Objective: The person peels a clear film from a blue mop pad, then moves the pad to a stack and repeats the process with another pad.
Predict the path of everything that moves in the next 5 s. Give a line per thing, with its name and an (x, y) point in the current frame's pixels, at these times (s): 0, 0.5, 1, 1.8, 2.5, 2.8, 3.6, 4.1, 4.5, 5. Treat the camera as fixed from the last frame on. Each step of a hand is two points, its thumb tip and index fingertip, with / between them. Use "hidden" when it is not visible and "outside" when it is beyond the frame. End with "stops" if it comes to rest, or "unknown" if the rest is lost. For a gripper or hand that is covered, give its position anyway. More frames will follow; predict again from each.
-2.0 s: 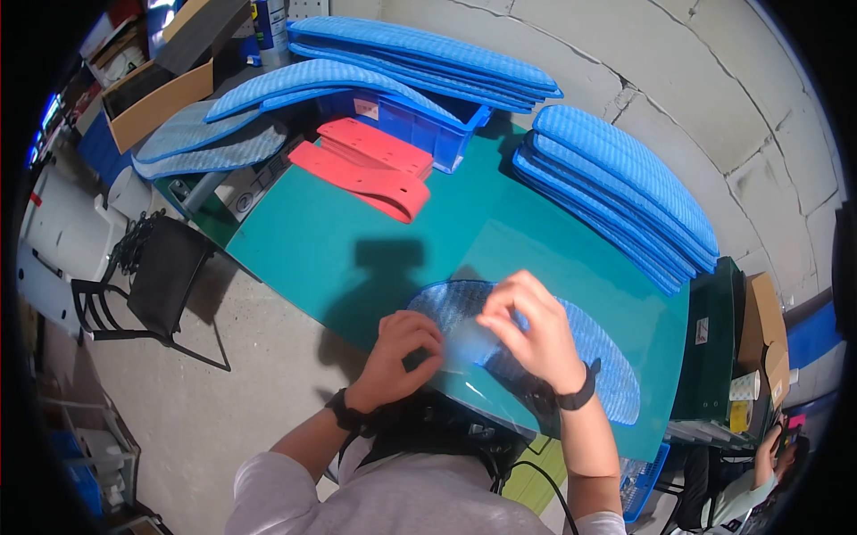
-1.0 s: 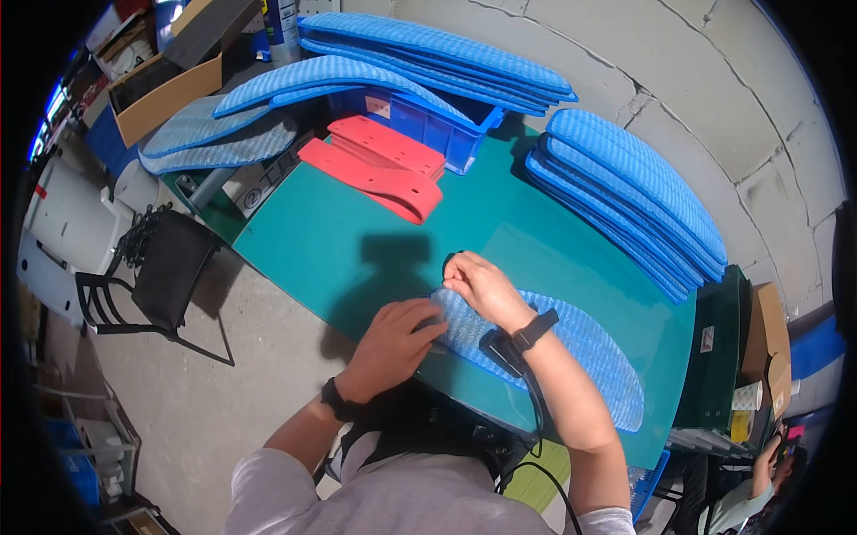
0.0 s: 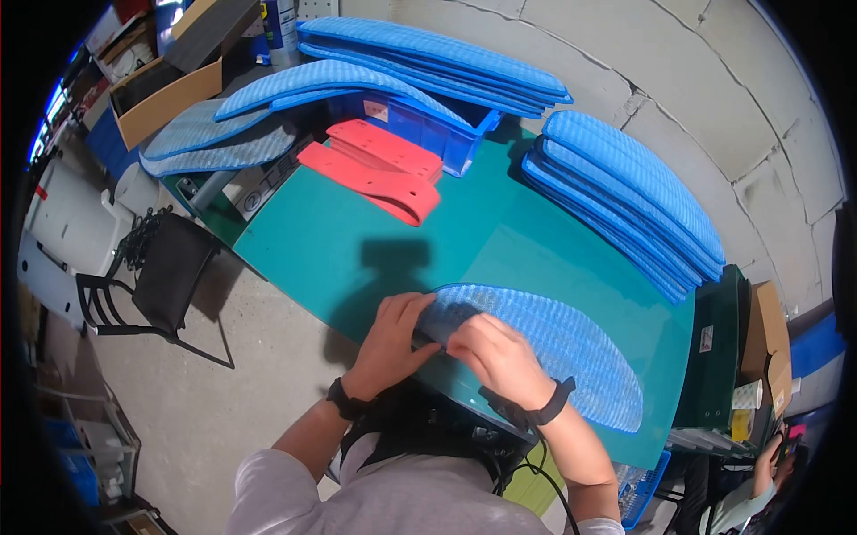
clear tape strip: (439, 325) (466, 367) (488, 379) (437, 419) (430, 434) (386, 491) (550, 534) (551, 524) (558, 525) (567, 518)
blue mop pad: (549, 341) (549, 341) (549, 341) (549, 341) (549, 341) (549, 341) (549, 341) (565, 344) (595, 302) (569, 202)
left hand: (433, 348)/(432, 296) (433, 355)/(440, 337) (423, 362)/(445, 336) (418, 395)/(446, 332) (422, 372)/(440, 335) (434, 376)/(447, 337) (492, 394)/(507, 374) (533, 373)/(552, 351) (586, 308)/(587, 301) (582, 173)/(570, 141)
right hand: (455, 354)/(458, 345) (470, 395)/(478, 390) (485, 428)/(489, 420) (430, 470)/(431, 464) (421, 484)/(421, 480) (404, 512)/(403, 509) outside/(588, 526) (590, 533)/(593, 522) (595, 520)/(598, 522) (599, 523)/(607, 510)

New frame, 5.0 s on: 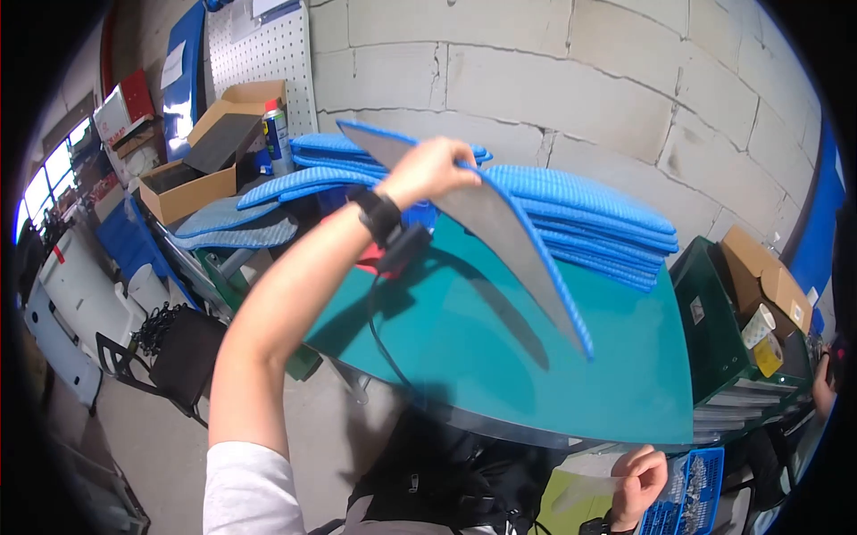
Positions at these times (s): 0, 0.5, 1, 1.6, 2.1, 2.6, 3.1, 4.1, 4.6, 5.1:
clear tape strip: (592, 487) (581, 427) (573, 371) (599, 332) (629, 330) (631, 326) (686, 338) (650, 344) (643, 341) (638, 344)
blue mop pad: (489, 214) (428, 81) (396, 141) stops
blue mop pad: (578, 194) (578, 194) (578, 194) (578, 194) (582, 198) (596, 185) (556, 312) (549, 318) stops
left hand: (476, 182)/(467, 168) (403, 77)/(393, 75) (372, 147)/(364, 140) (376, 146)/(375, 138) (548, 209)/(546, 190) (556, 173)/(554, 166) (521, 316)/(541, 305) (627, 353)/(639, 351) (628, 332)/(631, 333) (616, 339)/(621, 337)
right hand: (628, 477)/(636, 469) (606, 408)/(617, 406) (589, 362)/(600, 361) (628, 310)/(634, 316) (650, 303)/(648, 308) (653, 307)/(651, 307) (713, 313)/(705, 317) (664, 329)/(664, 333) (658, 343)/(662, 344) (654, 347)/(658, 343)

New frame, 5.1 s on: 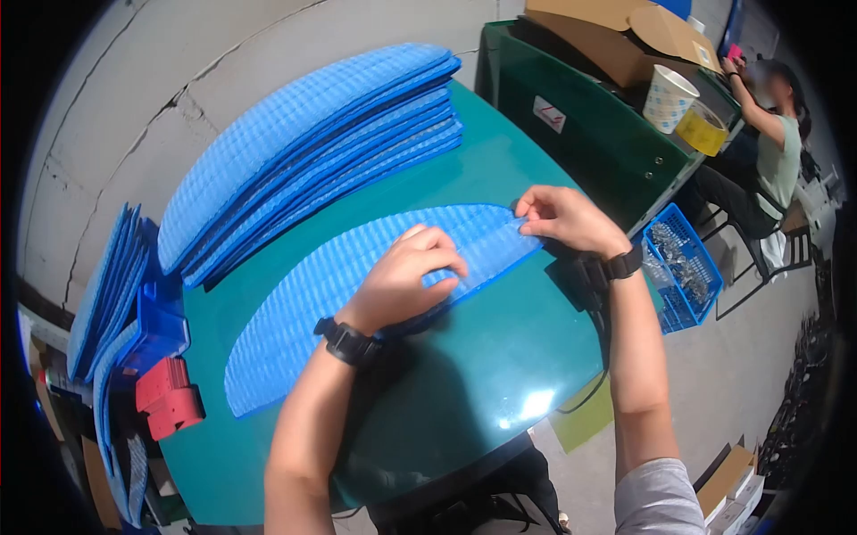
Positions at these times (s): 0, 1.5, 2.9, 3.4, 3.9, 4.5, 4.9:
clear tape strip: (490, 254) (492, 249) (488, 262) (465, 214) (461, 230) (456, 235) (466, 231)
left hand: (450, 281)/(454, 274) (457, 294)/(464, 281) (460, 287)/(447, 268) (430, 239)/(416, 221) (426, 249)/(430, 240) (419, 262)/(412, 247) (437, 266)/(451, 248)
right hand: (521, 231)/(523, 220) (521, 256)/(521, 221) (510, 230)/(518, 226) (504, 185)/(507, 175) (489, 207)/(484, 205) (490, 225)/(484, 210) (484, 233)/(486, 208)

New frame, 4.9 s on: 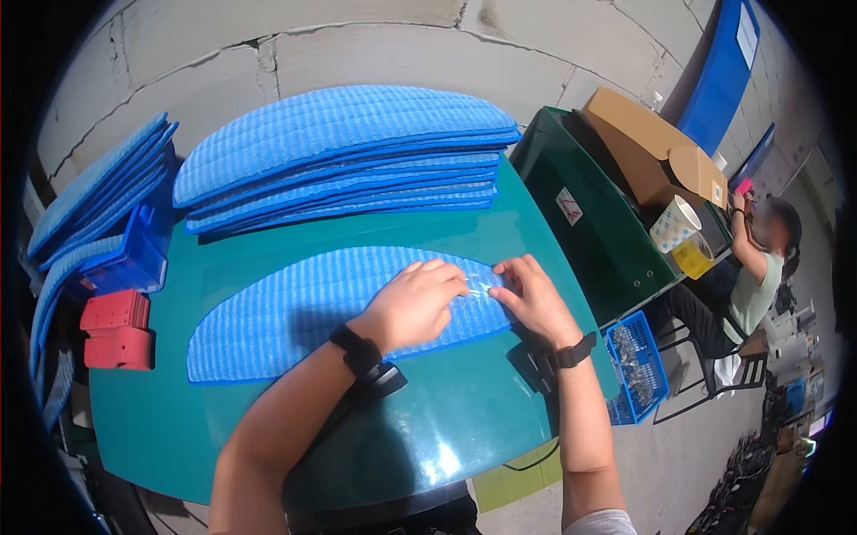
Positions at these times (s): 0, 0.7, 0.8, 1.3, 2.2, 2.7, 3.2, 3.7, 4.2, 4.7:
clear tape strip: (479, 285) (471, 287) (466, 289) (471, 293) (459, 350) (448, 334) (420, 327) (440, 276) (424, 252) (411, 250)
large clear plastic sheet: (375, 365) (375, 365) (375, 365) (375, 365) (375, 365) (364, 375) (357, 366) (364, 367) stops
left hand: (446, 307)/(463, 295) (443, 313)/(444, 274) (430, 321)/(431, 279) (424, 329)/(418, 280) (250, 414)/(241, 357) (384, 522)/(403, 480) (373, 512)/(384, 463) outside/(401, 512) (429, 251)/(447, 223) (396, 269)/(396, 262)
right hand: (492, 292)/(499, 271) (500, 281)/(505, 267) (501, 281)/(505, 269) (521, 286)/(524, 286) (446, 327)/(458, 322) (444, 312)/(449, 308) (417, 300)/(425, 299) (444, 259)/(447, 258) (437, 244)/(440, 238) (434, 249)/(437, 247)

